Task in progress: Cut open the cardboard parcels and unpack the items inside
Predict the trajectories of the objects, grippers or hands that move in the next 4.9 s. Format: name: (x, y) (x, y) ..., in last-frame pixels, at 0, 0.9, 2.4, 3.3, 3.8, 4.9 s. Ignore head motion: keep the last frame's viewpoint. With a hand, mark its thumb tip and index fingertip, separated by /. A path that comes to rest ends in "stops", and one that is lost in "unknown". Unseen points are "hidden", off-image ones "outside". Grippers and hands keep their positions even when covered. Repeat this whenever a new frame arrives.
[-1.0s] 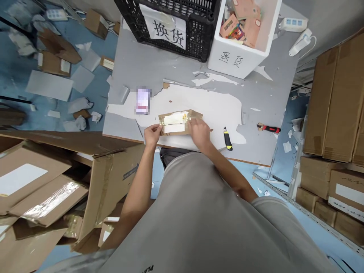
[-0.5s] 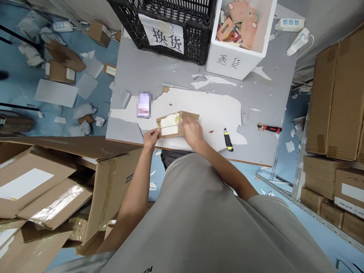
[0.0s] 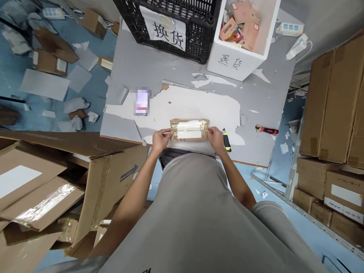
small taped cardboard box: (189, 130) (190, 126) (191, 124) (183, 124) (183, 126) (198, 127)
yellow and black utility knife: (226, 140) (226, 140) (183, 124) (213, 131) (206, 130) (191, 138)
left hand: (175, 131)/(172, 131) (175, 124)/(172, 125) (175, 128)/(177, 122) (165, 125)/(165, 122) (164, 128)/(162, 124) (185, 125)/(184, 123)
right hand: (205, 130)/(205, 132) (210, 128)/(209, 130) (188, 127)/(181, 124) (212, 130)/(211, 128) (198, 126)/(203, 128) (192, 141)/(193, 134)

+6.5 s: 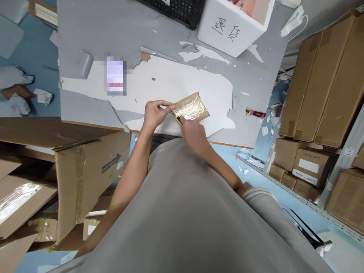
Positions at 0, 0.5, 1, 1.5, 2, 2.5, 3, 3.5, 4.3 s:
yellow and black utility knife: (180, 121) (185, 129) (213, 109) (209, 115) (209, 118) (205, 115) (205, 113) (220, 136) (207, 117)
left hand: (174, 107)/(172, 106) (176, 108)/(172, 108) (180, 120)/(169, 104) (177, 124)/(170, 103) (195, 118)/(195, 104) (200, 117)/(202, 111) (200, 118)/(203, 111) (200, 116)/(201, 109) (198, 119)/(200, 111)
right hand: (184, 124)/(181, 120) (193, 135)/(187, 128) (211, 113)/(210, 108) (208, 119)/(206, 116) (208, 121)/(207, 115) (207, 118)/(206, 109) (206, 118)/(206, 108) (220, 141)/(217, 138) (209, 120)/(205, 113)

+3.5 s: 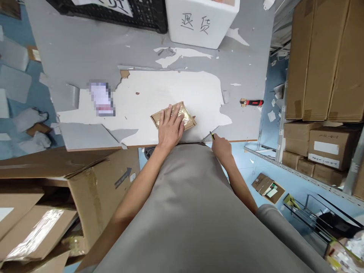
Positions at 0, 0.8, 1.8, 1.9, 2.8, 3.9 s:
small taped cardboard box: (173, 118) (170, 121) (160, 131) (165, 129) (181, 118) (180, 120)
yellow and black utility knife: (213, 136) (192, 121) (189, 128) (187, 128) (169, 129) (186, 126)
left hand: (185, 123)/(186, 114) (183, 125)/(185, 116) (152, 140)/(149, 135) (155, 137)/(150, 133) (158, 120)/(159, 119) (157, 119)/(158, 116)
right hand: (214, 142)/(211, 139) (195, 124)/(190, 117) (181, 121)/(181, 122) unknown

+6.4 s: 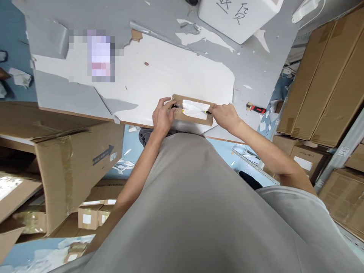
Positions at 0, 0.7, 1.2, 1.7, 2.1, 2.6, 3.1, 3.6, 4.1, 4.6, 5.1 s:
small taped cardboard box: (193, 110) (170, 106) (171, 104) (169, 104) (169, 105) (169, 105) (170, 106) (171, 106) (170, 106) (163, 102) (193, 102)
yellow and black utility knife: (209, 112) (211, 113) (202, 120) (196, 116) (196, 114) (195, 112) (202, 125) (203, 121) (204, 123) (203, 122) (213, 114)
left hand: (174, 108)/(177, 102) (150, 101)/(151, 97) (193, 111)/(196, 104) (193, 112)/(196, 100) (191, 114)/(196, 100) (189, 114)/(196, 100) (189, 119)/(194, 102) (192, 120)/(193, 109) (194, 113)/(194, 112) (182, 107)/(183, 110) (175, 109)/(177, 111)
right hand: (214, 113)/(211, 114) (211, 116)/(207, 112) (202, 122)/(199, 115) (198, 121)/(196, 115) (196, 119)/(197, 112) (193, 117)/(195, 114) (200, 129)/(201, 122) (204, 119)/(201, 117) (203, 120)/(201, 118) (202, 118)/(200, 117) (214, 109)/(211, 104)

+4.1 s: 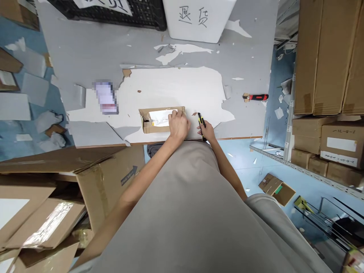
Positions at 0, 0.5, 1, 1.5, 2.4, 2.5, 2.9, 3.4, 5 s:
small taped cardboard box: (163, 120) (154, 119) (178, 111) (168, 109) (158, 108) (158, 109) (161, 110) (164, 111) (158, 116)
yellow and black utility knife: (202, 126) (201, 126) (203, 116) (188, 113) (181, 107) (180, 109) (186, 123) (186, 117) (209, 111)
left hand: (187, 119)/(188, 119) (173, 118)/(174, 120) (165, 121)/(166, 122) (171, 115)/(170, 104) (179, 115)/(185, 105) (179, 115)/(185, 105) (179, 114)/(185, 106) (179, 114)/(184, 108) (155, 123)/(156, 108)
right hand: (201, 124)/(198, 122) (198, 122)/(196, 121) (201, 110)/(200, 107) (189, 116)/(187, 110) (186, 116)/(188, 110) (187, 118)/(188, 113) (191, 130)/(191, 128) (190, 124)/(190, 118) (210, 117)/(214, 109)

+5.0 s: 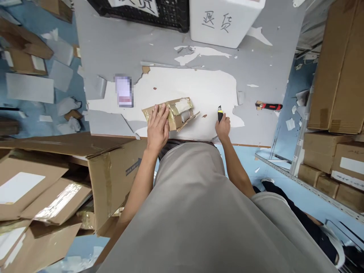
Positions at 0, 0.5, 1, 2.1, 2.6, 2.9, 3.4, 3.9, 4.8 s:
small taped cardboard box: (172, 115) (160, 118) (185, 120) (182, 117) (181, 111) (175, 129) stops
translucent bubble wrap pouch: (185, 116) (162, 126) (188, 126) (194, 117) (190, 118) (183, 114) (163, 111) (172, 119) (183, 121)
green and white product packet: hidden hidden hidden hidden hidden (181, 120) (169, 119) (176, 126) (209, 121)
left hand: (167, 121)/(170, 107) (134, 124)/(136, 116) (172, 126)/(165, 110) (187, 117)/(190, 119) (181, 118)/(184, 114) (170, 114)/(169, 110) (156, 119)/(162, 112) (162, 122)/(167, 115) (182, 121)/(186, 119)

